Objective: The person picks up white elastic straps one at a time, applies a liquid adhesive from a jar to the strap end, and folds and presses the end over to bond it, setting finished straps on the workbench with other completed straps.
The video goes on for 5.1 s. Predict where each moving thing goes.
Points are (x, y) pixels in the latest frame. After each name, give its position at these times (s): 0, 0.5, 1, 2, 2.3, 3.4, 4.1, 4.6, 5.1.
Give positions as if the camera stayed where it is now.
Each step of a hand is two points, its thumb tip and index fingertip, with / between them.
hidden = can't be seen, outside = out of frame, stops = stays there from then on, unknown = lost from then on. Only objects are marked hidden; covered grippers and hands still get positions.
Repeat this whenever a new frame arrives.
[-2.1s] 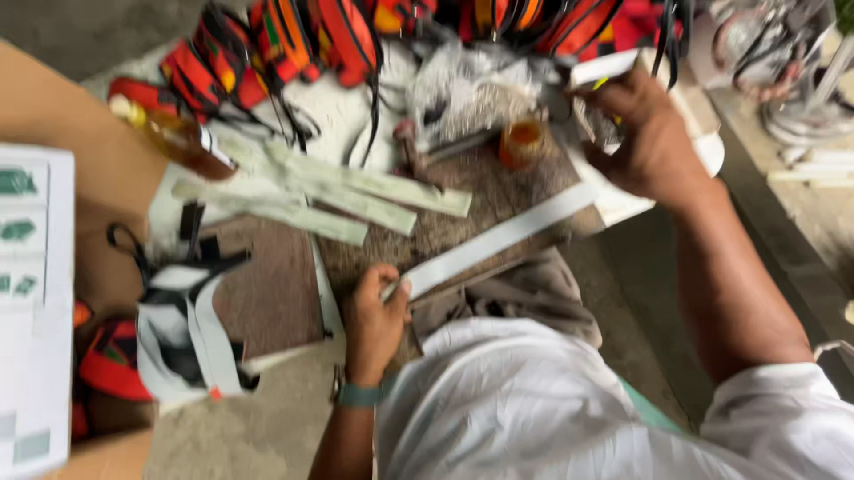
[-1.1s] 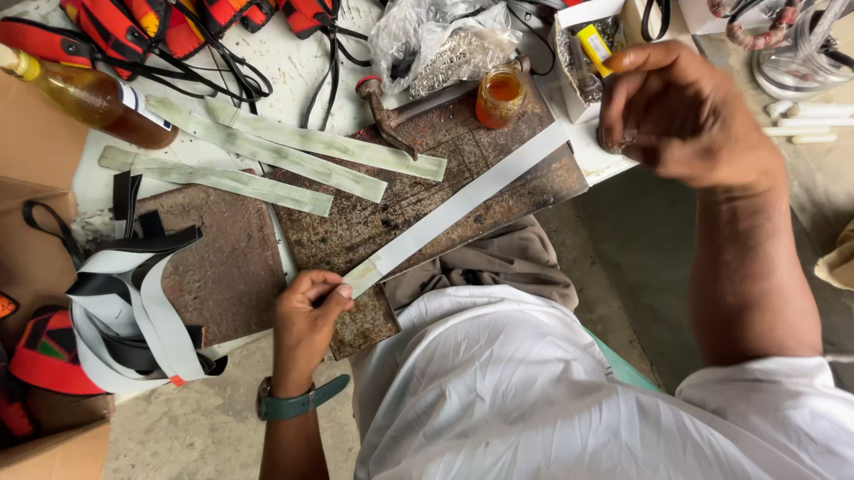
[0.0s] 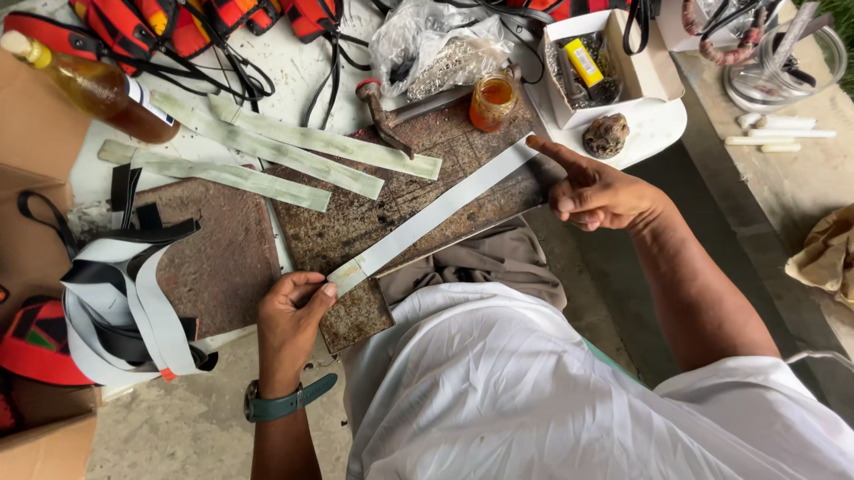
left hand: (331, 287)/(323, 278) (328, 290)/(320, 282) (333, 288)/(319, 281) (351, 267)/(346, 261) (320, 287)/(320, 274) (301, 301)/(285, 295) (334, 286)/(313, 270) (334, 282)/(328, 277) (327, 288)/(320, 276)
right hand: (567, 210)/(533, 145) (535, 227)/(513, 151) (456, 299)/(405, 222) (551, 106)/(515, 82) (529, 89)/(493, 91) (404, 326)/(346, 256) (429, 296)/(378, 234) (494, 247)/(450, 191) (570, 198)/(542, 141)

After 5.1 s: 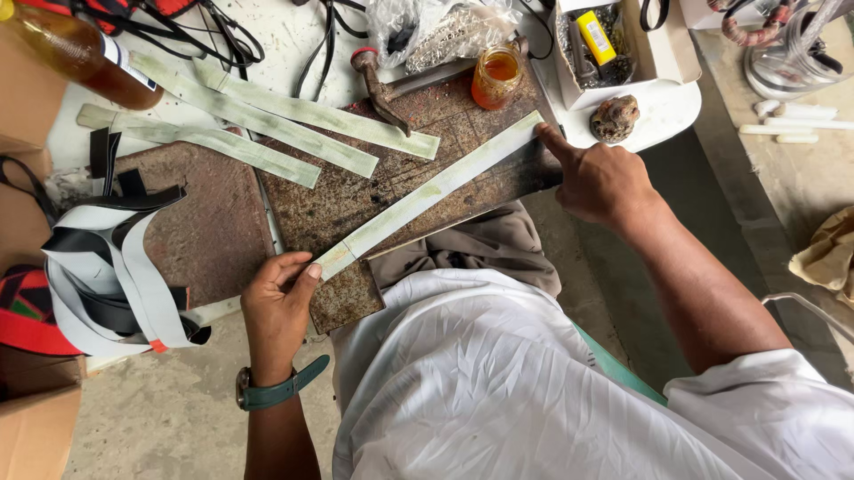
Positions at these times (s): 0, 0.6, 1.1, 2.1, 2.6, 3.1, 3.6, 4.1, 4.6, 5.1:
right hand: (572, 184)/(546, 122) (534, 79)/(510, 74) (580, 203)/(555, 104) (431, 301)/(373, 230) (448, 276)/(394, 228) (483, 233)/(432, 195) (518, 100)/(504, 78) (544, 199)/(534, 122) (496, 253)/(468, 165) (529, 214)/(525, 133)

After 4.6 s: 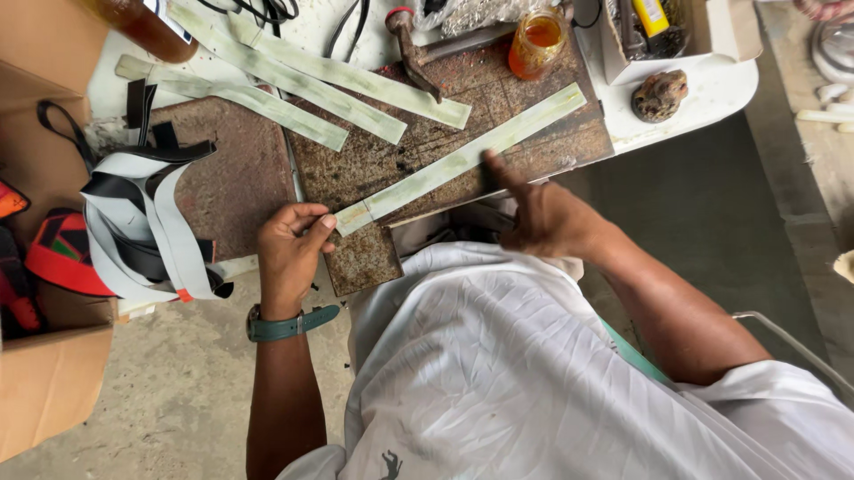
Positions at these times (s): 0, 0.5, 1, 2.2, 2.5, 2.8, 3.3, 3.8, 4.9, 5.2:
white elastic strap: (460, 160) (458, 161) (462, 159) (468, 154) (469, 155) (446, 145) (350, 83) outside outside outside
white elastic strap with red tip: hidden hidden hidden hidden hidden hidden hidden hidden (166, 217) (187, 126)
left hand: (331, 219)/(326, 213) (328, 219)/(325, 213) (335, 218)/(324, 207) (336, 215)/(330, 207) (334, 214)/(334, 209) (301, 179)/(313, 166) (115, 73)/(114, 50) outside (177, 132)/(132, 125) (210, 116)/(189, 129)
right hand: (519, 228)/(499, 135) (557, 192)/(561, 107) (519, 225)/(488, 130) (433, 230)/(381, 193) (408, 246)/(367, 227) (445, 205)/(423, 122) (468, 98)/(408, 6) outside (454, 111)/(437, 30) (434, 130)/(413, 44)

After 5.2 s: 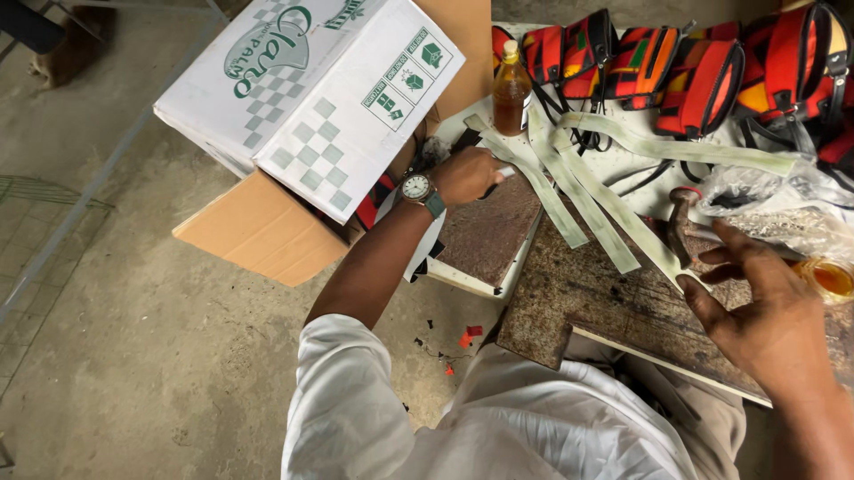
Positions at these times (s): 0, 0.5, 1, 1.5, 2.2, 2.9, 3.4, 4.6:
white elastic strap with red tip: (499, 175) (433, 192) (709, 316) (670, 332) (650, 324) (625, 329) (616, 355) (707, 325)
left hand: (518, 178)/(497, 176) (577, 204)/(567, 201) (604, 303)/(621, 278) (563, 323)/(576, 303) (567, 299)/(569, 287) (540, 294)/(548, 281) (513, 305)/(523, 294) (563, 309)/(568, 300)
right hand: (684, 285)/(717, 223) (648, 263)/(710, 193) outside outside outside/(795, 276) (643, 356)/(638, 274) (726, 384)/(781, 294) outside

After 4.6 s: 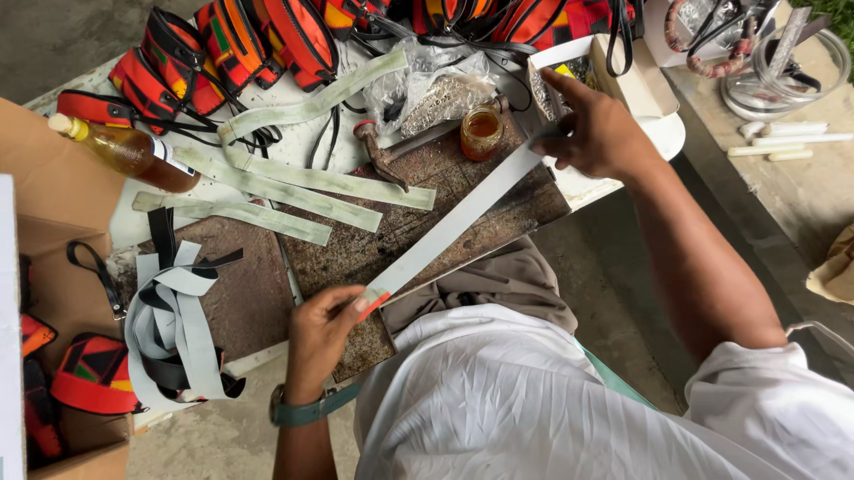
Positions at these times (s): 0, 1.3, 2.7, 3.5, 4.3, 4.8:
white elastic strap with red tip: (454, 221) (434, 238) (432, 237) (437, 233) (449, 223) (452, 220)
left hand: (363, 301)/(362, 288) (341, 315)/(332, 302) (335, 313)/(324, 305) (350, 314)/(347, 317) (359, 306)/(362, 307) (367, 305)/(362, 301)
right hand: (540, 151)/(547, 74) (499, 268)/(482, 186) (506, 256)/(463, 197) (452, 300)/(413, 245) (455, 298)/(411, 244) (458, 295)/(413, 245)

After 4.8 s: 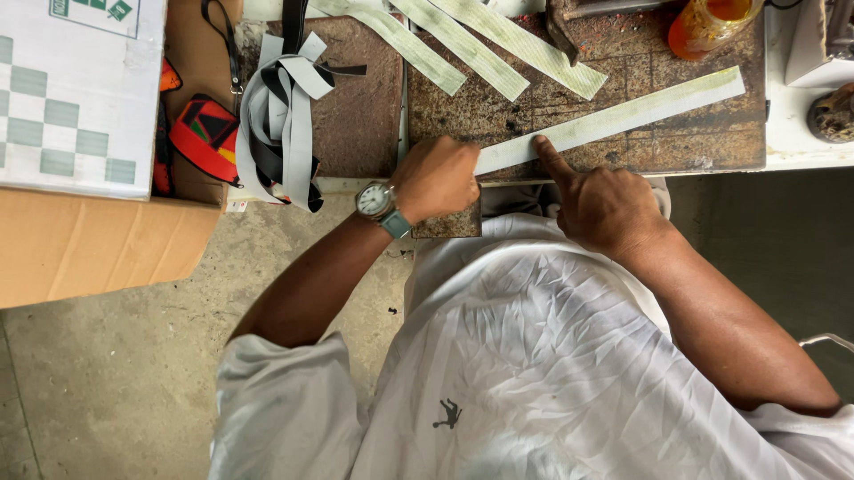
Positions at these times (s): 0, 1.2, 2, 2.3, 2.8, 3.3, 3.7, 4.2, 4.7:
white elastic strap with red tip: (603, 123) (591, 126) (575, 132) (581, 129) (584, 128) (577, 124) (561, 136) stops
left hand: (465, 179)/(462, 173) (453, 166)/(449, 176) (389, 211)/(368, 212) (364, 222)/(348, 196) (384, 149)/(371, 152) (470, 176)/(458, 158) (432, 177)/(426, 164) (427, 182)/(418, 170) (425, 181)/(415, 169)
right hand: (566, 208)/(545, 134) (569, 202)/(544, 131) (579, 201)/(552, 130) (573, 201)/(547, 134) (562, 203)/(544, 135) (775, 57)/outside (762, 28)/(701, 17) (801, 139)/(846, 6) (688, 197)/(706, 95)

